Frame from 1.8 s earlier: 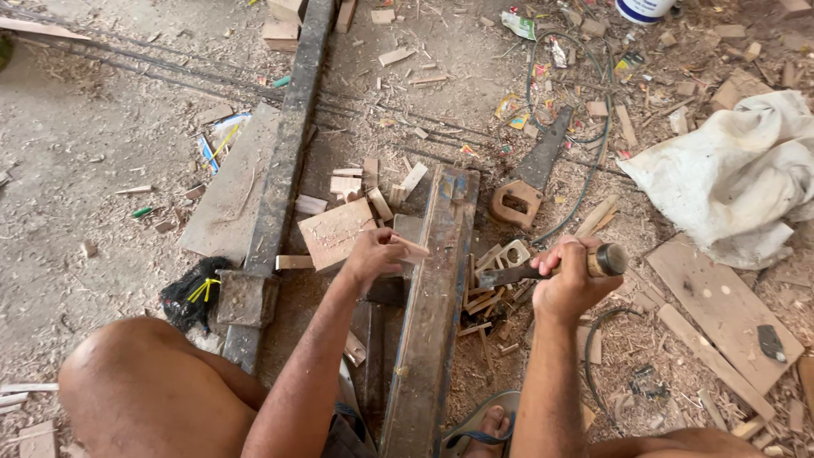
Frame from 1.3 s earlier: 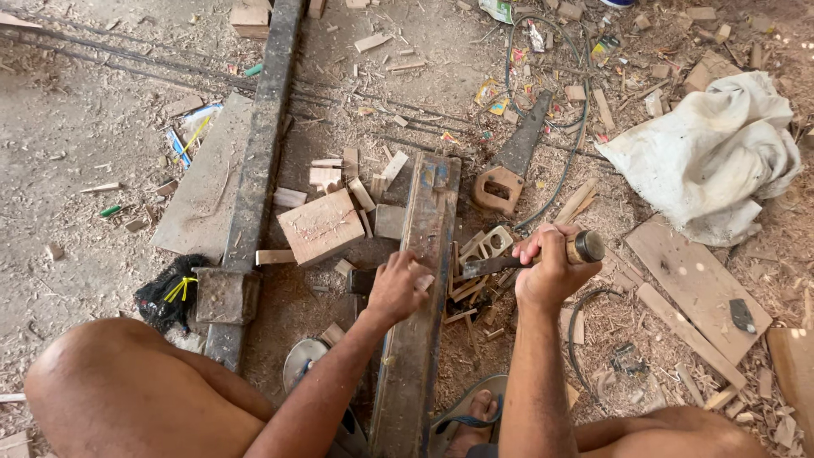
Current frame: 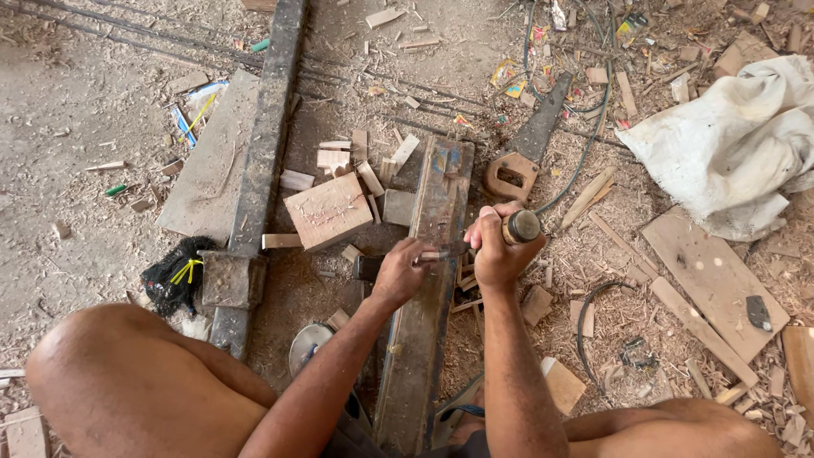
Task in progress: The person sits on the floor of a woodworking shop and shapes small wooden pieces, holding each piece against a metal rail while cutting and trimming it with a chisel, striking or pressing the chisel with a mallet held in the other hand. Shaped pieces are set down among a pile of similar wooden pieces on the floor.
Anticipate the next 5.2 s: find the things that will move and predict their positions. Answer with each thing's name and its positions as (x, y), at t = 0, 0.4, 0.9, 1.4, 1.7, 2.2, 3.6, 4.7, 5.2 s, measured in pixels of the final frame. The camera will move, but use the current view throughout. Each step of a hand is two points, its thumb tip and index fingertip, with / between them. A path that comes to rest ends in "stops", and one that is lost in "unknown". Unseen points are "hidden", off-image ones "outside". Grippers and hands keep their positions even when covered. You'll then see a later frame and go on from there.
wooden-handled chisel: (490, 238) (478, 211) (486, 216) (492, 224) (473, 230) (470, 237) (499, 244) (482, 234) (471, 232)
right hand: (490, 209)/(485, 222) (470, 187)/(464, 199) (482, 192)/(474, 203) (483, 199)/(477, 208) (471, 204)/(465, 217) (459, 207)/(456, 223) (496, 210)/(491, 221) (467, 206)/(461, 222) (466, 210)/(462, 221)

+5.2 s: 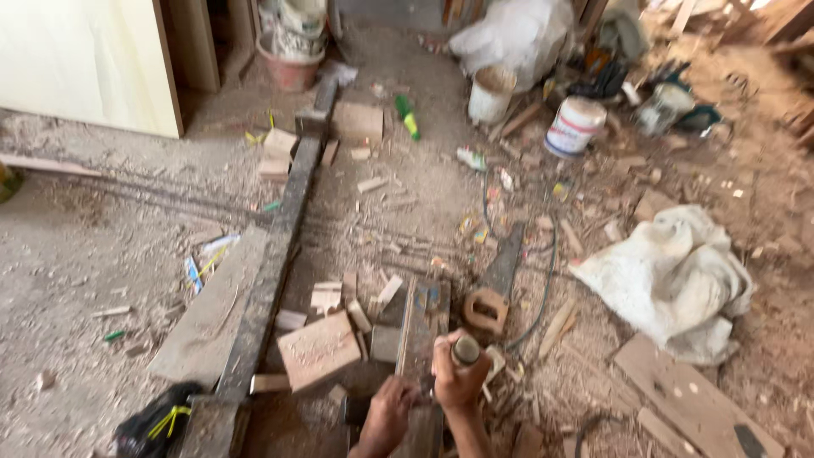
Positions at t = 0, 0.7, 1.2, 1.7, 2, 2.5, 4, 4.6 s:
wooden-handled chisel: (455, 361) (459, 368) (460, 367) (482, 377) (474, 375) (468, 365) (459, 356) (467, 366)
right hand: (449, 339)/(446, 350) (448, 346)/(444, 358) (450, 345)/(450, 360) (480, 349)/(476, 360) (467, 348)/(463, 360) (454, 339)/(449, 353) (452, 327)/(449, 341) (453, 336)/(450, 350)

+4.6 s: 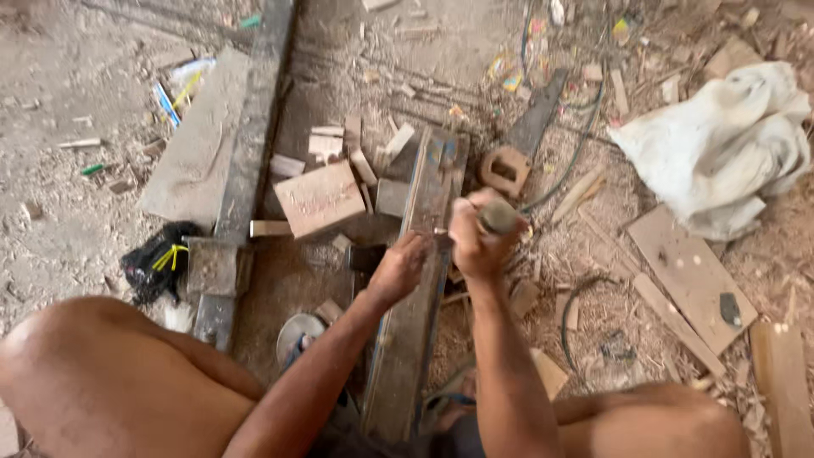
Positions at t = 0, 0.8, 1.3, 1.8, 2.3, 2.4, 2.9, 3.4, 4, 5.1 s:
wooden-handled chisel: (476, 230) (465, 230) (511, 238) (490, 237) (482, 230) (480, 227) (479, 231) (469, 230) (471, 236) (546, 254)
small flat wooden strip: hidden hidden (431, 255) (428, 255) (425, 257) (425, 255) (431, 255) hidden hidden (455, 270)
left hand: (421, 255)/(431, 245) (418, 256)/(421, 253) (429, 255)/(429, 247) (427, 257)/(429, 247) (427, 257)/(425, 248) (427, 256)/(427, 250) (421, 263)/(428, 257) (424, 257)/(431, 254) (425, 259)/(436, 248) (447, 248)/(455, 242)
right hand: (465, 198)/(460, 213) (456, 206)/(452, 216) (513, 208)/(503, 222) (484, 209)/(477, 220) (475, 202)/(468, 215) (470, 201)/(463, 216) (466, 200)/(456, 213) (458, 211)/(450, 223) (461, 211)/(459, 223) (564, 228)/(563, 241)

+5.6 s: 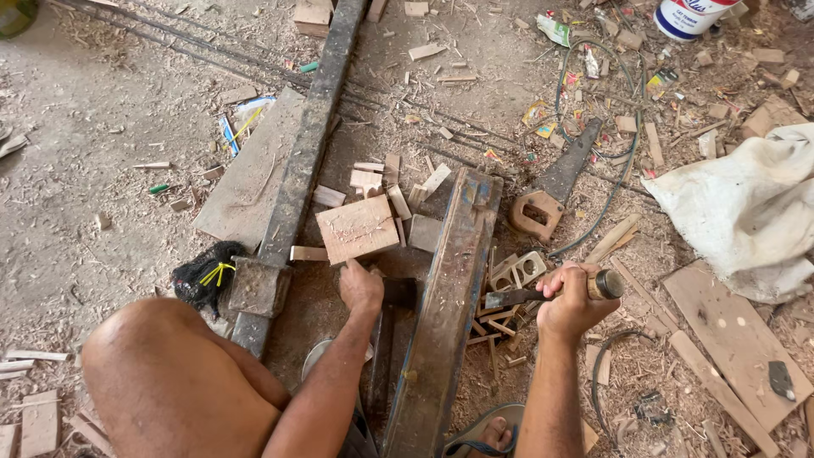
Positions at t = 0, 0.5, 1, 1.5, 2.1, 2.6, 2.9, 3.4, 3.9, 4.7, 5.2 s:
wooden-handled chisel: (557, 293) (549, 291) (551, 285) (552, 290) (541, 287) (540, 286) (538, 285) (535, 286) (519, 280) (447, 268) (510, 263)
small flat wooden piece: (375, 271) (377, 270) (425, 254) (446, 277) (454, 290) (445, 283) (443, 273) (454, 288) stops
left hand: (376, 268)/(356, 263) (377, 263)/(362, 265) (416, 239)/(416, 229) (436, 266)/(436, 260) (451, 294)/(454, 287) (433, 272)/(438, 269) (436, 284)/(435, 278) (445, 294)/(446, 290) (448, 296)/(449, 283) (429, 266)/(428, 262) (447, 289)/(444, 285)
right hand: (570, 268)/(568, 276) (559, 266)/(554, 273) (569, 262)/(564, 271) (569, 266)/(563, 276) (553, 265)/(548, 271) (548, 263)/(544, 272) (542, 263)/(541, 272) (542, 261)/(535, 270) (520, 255)/(514, 265) (431, 247)/(433, 260) (509, 239)/(501, 249)

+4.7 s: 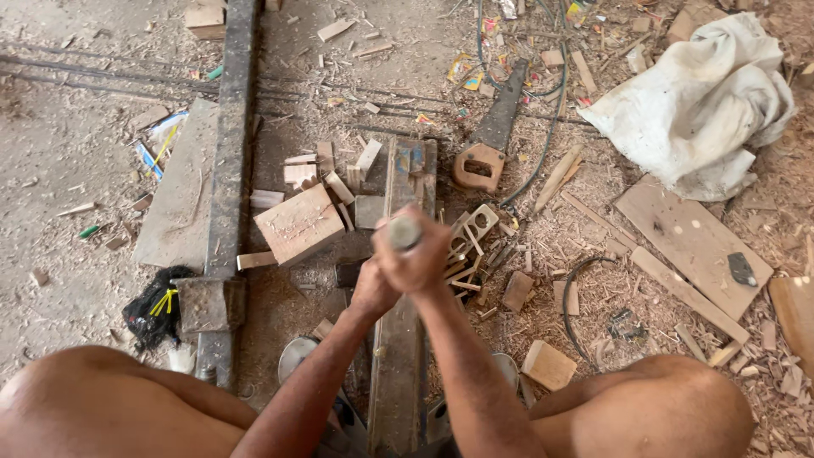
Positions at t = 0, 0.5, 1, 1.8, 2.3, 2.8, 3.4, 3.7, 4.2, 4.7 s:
wooden-handled chisel: (404, 242) (464, 222) (457, 229) (469, 232) (471, 236) (477, 233) (464, 232) (458, 228) (457, 230) (447, 228)
left hand: (396, 245)/(394, 241) (418, 263)/(415, 259) (411, 260)/(422, 257) (416, 258)/(420, 256) (412, 258)/(415, 253) (419, 262)/(419, 251) (419, 265)/(420, 257) (418, 261)/(419, 258) (418, 261)/(421, 260) (411, 260)/(415, 254)
right hand: (384, 225)/(389, 237) (457, 199)/(451, 211) (456, 198)/(447, 215) (446, 204)/(444, 216) (472, 208)/(466, 225) (474, 208)/(470, 223) (459, 208)/(453, 223) (451, 204)/(445, 218) (448, 200)/(443, 210) (431, 213)/(430, 224)

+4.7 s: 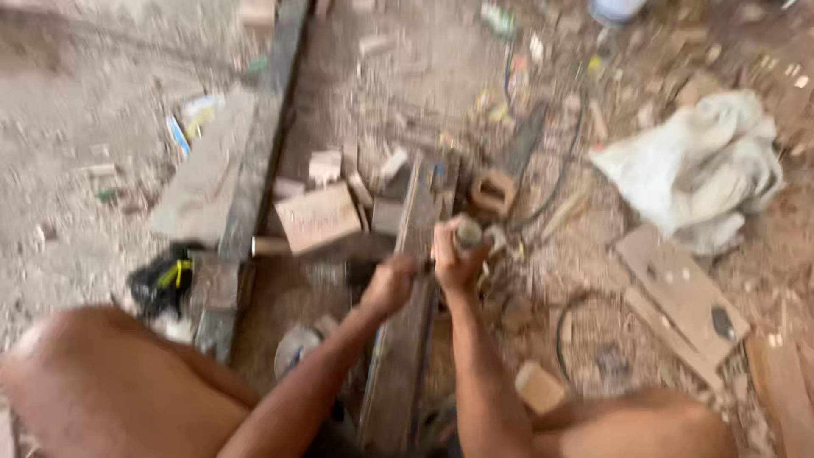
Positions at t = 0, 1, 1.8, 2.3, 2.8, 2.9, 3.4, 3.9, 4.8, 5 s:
wooden-handled chisel: (455, 244) (522, 259) (515, 267) (520, 271) (501, 254) (497, 256) (489, 253) (456, 236) (464, 218) (467, 223)
narrow wooden piece: (362, 219) (362, 219) (363, 226) (364, 227) (416, 261) (424, 276) (424, 275) (418, 278) (420, 275) (424, 274)
left hand: (412, 272)/(417, 267) (372, 243)/(363, 244) (368, 249)/(360, 254) (364, 241)/(357, 243) (410, 274)/(410, 271) (415, 283)/(415, 278) (418, 285)/(419, 276) (420, 283)/(419, 278) (420, 277)/(417, 272) (418, 276)/(416, 271)
right hand: (441, 228)/(439, 238) (531, 237)/(527, 246) (517, 245)/(511, 254) (524, 251)/(518, 258) (501, 231)/(497, 241) (498, 230)/(492, 242) (481, 227)/(478, 240) (441, 217)/(437, 231) (452, 200)/(447, 211) (456, 201)/(451, 212)

